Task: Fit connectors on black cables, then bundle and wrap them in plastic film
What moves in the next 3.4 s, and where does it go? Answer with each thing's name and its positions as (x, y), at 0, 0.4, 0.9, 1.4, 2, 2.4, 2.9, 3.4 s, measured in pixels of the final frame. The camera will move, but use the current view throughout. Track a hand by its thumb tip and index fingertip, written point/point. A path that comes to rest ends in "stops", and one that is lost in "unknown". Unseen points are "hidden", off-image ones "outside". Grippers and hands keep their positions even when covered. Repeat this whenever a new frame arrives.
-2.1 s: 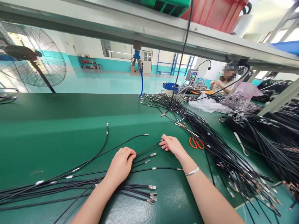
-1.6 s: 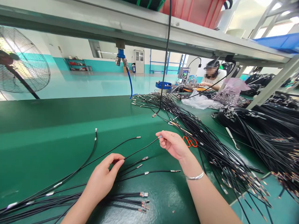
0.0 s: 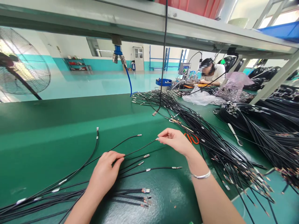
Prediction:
black cable with metal connector: (139, 149) (137, 158) hidden hidden hidden hidden hidden hidden
black cable with metal connector: (120, 143) (118, 146) (129, 153) (136, 160) (135, 160) (136, 160) (135, 159) (136, 154)
left hand: (124, 159)/(125, 159) (125, 162)/(127, 162) (122, 164)/(125, 153) (131, 167)/(135, 162) (132, 166)/(134, 160) (131, 167)/(135, 159) (132, 165)/(129, 151) (124, 162)/(128, 157)
right hand: (160, 141)/(160, 139) (143, 138)/(142, 134) (133, 160)/(134, 156) (137, 162)/(139, 163) (137, 161)/(139, 164) (139, 159)/(138, 163) (137, 156)/(138, 159) (157, 152)/(158, 141)

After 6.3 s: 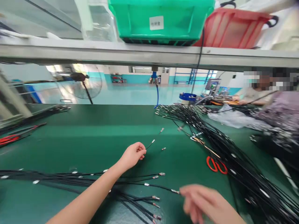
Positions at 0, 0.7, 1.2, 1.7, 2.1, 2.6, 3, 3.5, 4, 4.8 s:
black cable with metal connector: (147, 147) (154, 161) (152, 162) (152, 177) (153, 177) (155, 176) (156, 176) (156, 177) stops
left hand: (144, 150)/(144, 151) (145, 169)/(147, 165) (144, 169)/(146, 166) (152, 185)/(157, 176) (152, 186)/(156, 178) (151, 184)/(155, 179) (151, 185)/(159, 175) (150, 185)/(156, 178) (152, 187)/(157, 181) (152, 185)/(155, 183)
right hand: (190, 186)/(181, 186) (175, 153)/(170, 153) (172, 159)/(168, 156) (159, 181)/(158, 177) (159, 178)/(157, 176) (162, 179)/(161, 170) (161, 179)/(160, 173) (160, 180)/(160, 173) (160, 184)/(159, 182) (158, 180)/(158, 177)

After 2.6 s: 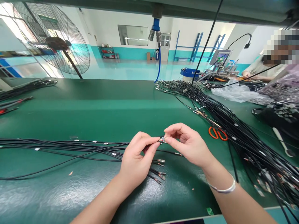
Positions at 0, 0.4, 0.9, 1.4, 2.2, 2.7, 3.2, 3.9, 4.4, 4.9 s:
black cable with metal connector: (159, 141) (161, 140) (160, 141) (159, 143) (158, 142) (157, 141) (160, 133) (158, 142) (148, 139) (143, 133)
thin bundle of black cables: (68, 146) (68, 146) (68, 146) (68, 146) (68, 146) (68, 146) (68, 146) (60, 160) (49, 160) (56, 150)
left hand: (157, 145)/(161, 141) (156, 147)/(165, 137) (155, 147)/(162, 140) (157, 149)/(162, 143) (156, 147)/(161, 145) (156, 146)/(159, 143) (151, 144)/(154, 137) (149, 145)/(151, 135) (135, 150)/(133, 142) (129, 144)/(132, 139)
right hand: (168, 141)/(166, 133) (167, 141)/(166, 135) (167, 141)/(166, 135) (167, 145)/(165, 142) (164, 141)/(164, 139) (163, 142)/(162, 139) (180, 126)/(177, 126) (189, 128)/(184, 125) (217, 193)/(210, 185) (214, 187)/(206, 178)

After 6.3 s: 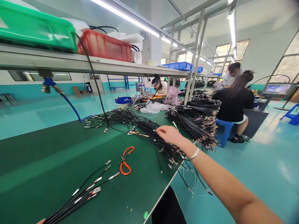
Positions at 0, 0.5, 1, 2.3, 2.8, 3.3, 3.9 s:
thin bundle of black cables: hidden (79, 196) (79, 196) outside outside stops
thick bundle of black cables: (149, 129) (149, 129) (156, 134) (153, 133) (148, 137) (148, 137) (154, 132)
orange-handled scissors: (125, 160) (125, 160) (125, 160) (125, 160) (127, 161) (120, 168) (114, 152)
right hand: (159, 133)/(157, 133) (180, 132)/(182, 133) (170, 135)/(173, 135) (163, 145)/(167, 138) (136, 157)/(132, 154) (121, 172)/(123, 166) (153, 136)/(158, 128)

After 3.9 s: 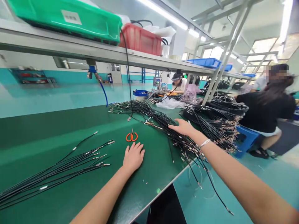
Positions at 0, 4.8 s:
thick bundle of black cables: (169, 124) (152, 152)
left hand: (141, 152)/(142, 147) (142, 149)/(148, 160)
right hand: (168, 128)/(173, 121) (145, 166)/(148, 156)

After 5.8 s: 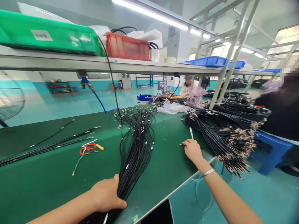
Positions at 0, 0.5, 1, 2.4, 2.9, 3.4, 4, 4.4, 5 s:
thick bundle of black cables: (133, 162) (129, 164) (116, 177) (94, 160) (103, 185) (98, 178) (106, 196) (108, 205) (113, 194)
black pen: (186, 144) (191, 148) stops
left hand: (124, 203)/(119, 185) (111, 200)/(116, 189) (103, 201)/(105, 198) (49, 211)/(72, 189) outside/(68, 223) outside/(65, 211) outside outside (126, 188)/(123, 187)
right hand: (184, 147)/(180, 145) (140, 168)/(122, 193) (130, 183)/(123, 190) (131, 115)/(124, 117) (145, 154)/(141, 158) (133, 131)/(136, 130) (125, 168)/(128, 156) (126, 221)/outside outside

